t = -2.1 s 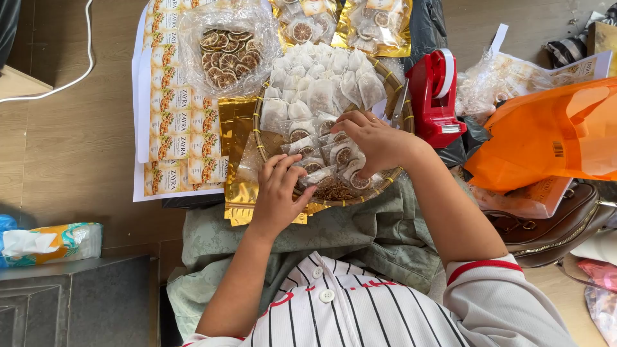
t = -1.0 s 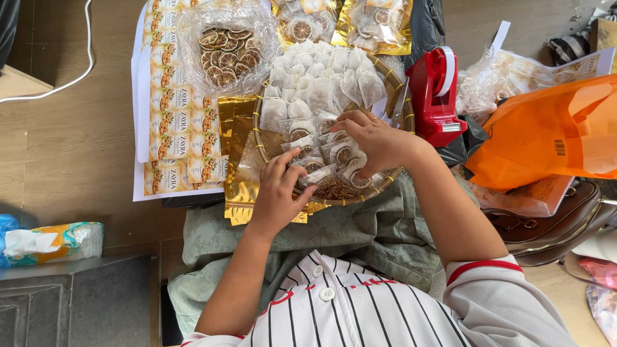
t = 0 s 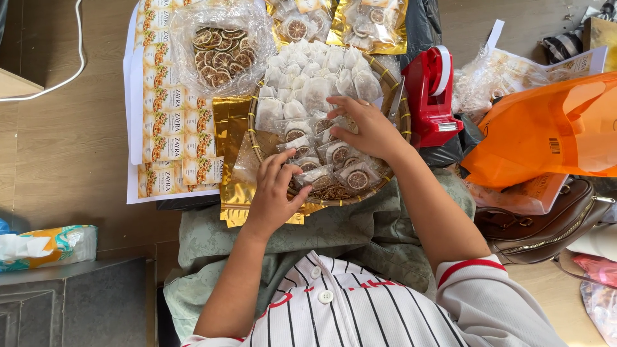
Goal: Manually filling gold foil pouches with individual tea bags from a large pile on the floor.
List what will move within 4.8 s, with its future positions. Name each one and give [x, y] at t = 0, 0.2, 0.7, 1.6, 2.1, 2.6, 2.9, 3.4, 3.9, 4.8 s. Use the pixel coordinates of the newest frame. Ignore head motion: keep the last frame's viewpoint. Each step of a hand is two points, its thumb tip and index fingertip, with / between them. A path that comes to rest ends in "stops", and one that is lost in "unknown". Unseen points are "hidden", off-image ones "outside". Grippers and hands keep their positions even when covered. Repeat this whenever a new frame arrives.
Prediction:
right hand: [332, 131]/[327, 99] [330, 133]/[328, 112] [345, 148]/[334, 148] [350, 157]/[349, 163] [360, 188]/[350, 168] [352, 182]/[339, 165] [351, 181]/[338, 164] [350, 181]/[337, 164] [348, 179]/[337, 159] [349, 181]/[340, 155]

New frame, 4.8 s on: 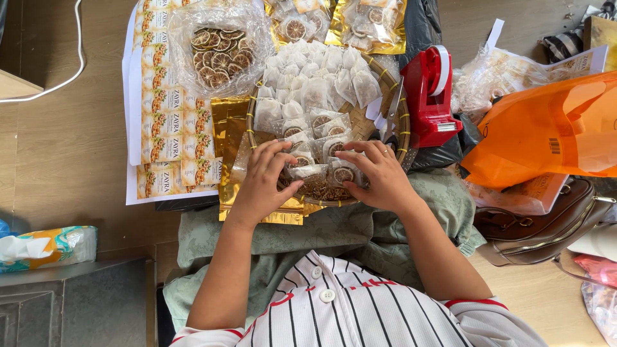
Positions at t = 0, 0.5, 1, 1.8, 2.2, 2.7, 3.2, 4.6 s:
gold foil pouch with clear front: [243, 168] [243, 168] [246, 175] [239, 169] [231, 158] [235, 168] [235, 178] [291, 153]
left hand: [301, 184]/[294, 166] [283, 173]/[277, 159] [239, 201]/[221, 183] [227, 197]/[216, 177] [207, 181]/[228, 162] [219, 183]/[217, 155] [211, 190]/[209, 160] [247, 201]/[175, 201]
right hand: [345, 180]/[336, 154] [337, 181]/[338, 150] [267, 210]/[260, 203] [240, 214]/[231, 192] [246, 209]/[229, 191] [243, 205]/[233, 190] [250, 194]/[247, 182] [357, 167]/[354, 164]

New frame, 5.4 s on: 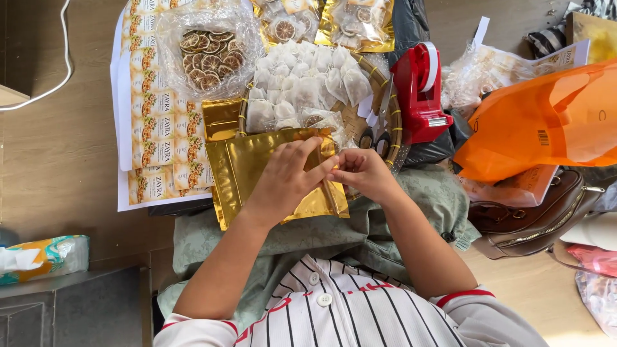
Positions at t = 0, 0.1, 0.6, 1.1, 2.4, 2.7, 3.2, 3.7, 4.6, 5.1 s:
gold foil pouch with clear front: [275, 178] [275, 178] [270, 185] [254, 194] [260, 197] [265, 195] [278, 194] stops
wrapped tea bag with dried lime slice: [335, 176] [335, 176] [335, 176] [335, 176] hidden hidden hidden hidden hidden [346, 167]
left hand: [318, 182]/[337, 157] [318, 177]/[334, 161] [308, 179]/[312, 181] [288, 204]/[286, 215] [313, 203]/[319, 207] [325, 231]/[332, 186] [298, 231]/[289, 147] [313, 249]/[323, 174] [317, 217]/[314, 173] [320, 213]/[315, 168]
right hand: [329, 175]/[332, 172] [325, 177]/[332, 174] [321, 184]/[323, 181] [299, 209]/[304, 205] [318, 206]/[326, 197] [303, 223]/[311, 179] [315, 237]/[297, 166] [310, 231]/[301, 168] [327, 194]/[311, 168] [322, 175]/[320, 164]

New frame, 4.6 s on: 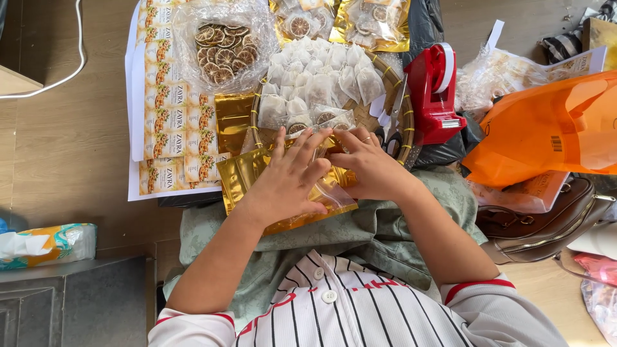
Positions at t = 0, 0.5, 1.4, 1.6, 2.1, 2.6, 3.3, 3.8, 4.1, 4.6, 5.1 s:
gold foil pouch with clear front: [286, 188] [289, 186] [283, 178] [284, 175] [299, 177] [315, 183] [323, 177] [319, 158] [319, 164] [317, 162] [313, 153]
wrapped tea bag with dried lime slice: hidden [358, 165] [359, 158] [373, 144] hidden hidden [314, 183] [310, 167] [295, 177] [291, 180] [284, 170]
left hand: [326, 214]/[325, 170] [329, 210]/[326, 165] [320, 195]/[297, 153] [330, 202]/[315, 156] [344, 202]/[360, 176] [360, 214]/[379, 194] [236, 174]/[231, 152] [231, 205]/[232, 147] [248, 178]/[263, 150] [253, 180]/[260, 155] [258, 171]/[272, 149]
right hand: [336, 192]/[321, 165] [333, 173]/[331, 161] [368, 166]/[367, 136] [388, 156]/[392, 135] [360, 179]/[351, 165] [366, 194]/[348, 183] [343, 203]/[323, 184] [347, 187]/[328, 172] [338, 192]/[309, 178] [327, 197]/[296, 185] [319, 198]/[293, 180]

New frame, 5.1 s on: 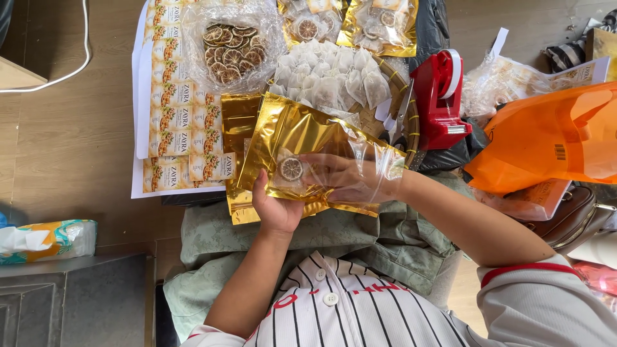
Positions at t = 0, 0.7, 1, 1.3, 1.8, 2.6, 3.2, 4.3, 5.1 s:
gold foil pouch with clear front: [320, 154] [310, 146] [305, 147] [306, 147] [305, 147] [282, 151] [263, 147] [274, 154] [288, 158]
wrapped tea bag with dried lime slice: [291, 170] [275, 158] [271, 160] [267, 163] [263, 162] [243, 166] [229, 167] [238, 170] [252, 173]
wrapped tea bag with dried lime slice: hidden hidden hidden hidden hidden hidden [367, 164] [370, 144] [333, 142]
left hand: [264, 171]/[278, 149] [269, 160]/[277, 144] [259, 164]/[267, 146] [271, 167]/[272, 148] [265, 166]/[270, 148] [245, 166]/[240, 154] [230, 164]/[225, 154] [241, 168]/[237, 158] [257, 174]/[249, 162]
right hand: [325, 199]/[300, 180] [323, 187]/[291, 174] [315, 185]/[289, 174] [309, 188]/[282, 178] [317, 187]/[292, 176] [325, 179]/[313, 161] [373, 172]/[374, 132] [379, 152]/[398, 130] [362, 154]/[368, 145]

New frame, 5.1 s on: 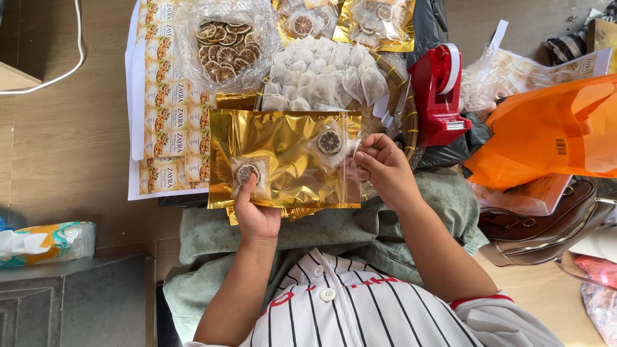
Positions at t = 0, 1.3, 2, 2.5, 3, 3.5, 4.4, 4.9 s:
gold foil pouch with clear front: [284, 159] [307, 163] [320, 168] [319, 166] [320, 165] [320, 167] stops
wrapped tea bag with dried lime slice: [249, 174] [272, 179] [284, 184] stops
wrapped tea bag with dried lime slice: [330, 143] [315, 152] [299, 153] [289, 148] [278, 151] [277, 152] [279, 151] [278, 147]
left hand: [253, 176]/[245, 164] [279, 180]/[270, 167] [292, 185]/[279, 172] [290, 186]/[277, 170] [291, 188]/[282, 171] [290, 189]/[281, 171] [289, 189]/[279, 170] [293, 190]/[285, 173]
right hand: [359, 154]/[365, 145] [354, 161]/[340, 149] [328, 165]/[334, 155] [321, 157]/[314, 145] [324, 168]/[303, 142] [324, 171]/[303, 158] [326, 167]/[303, 155] [327, 173]/[299, 156]

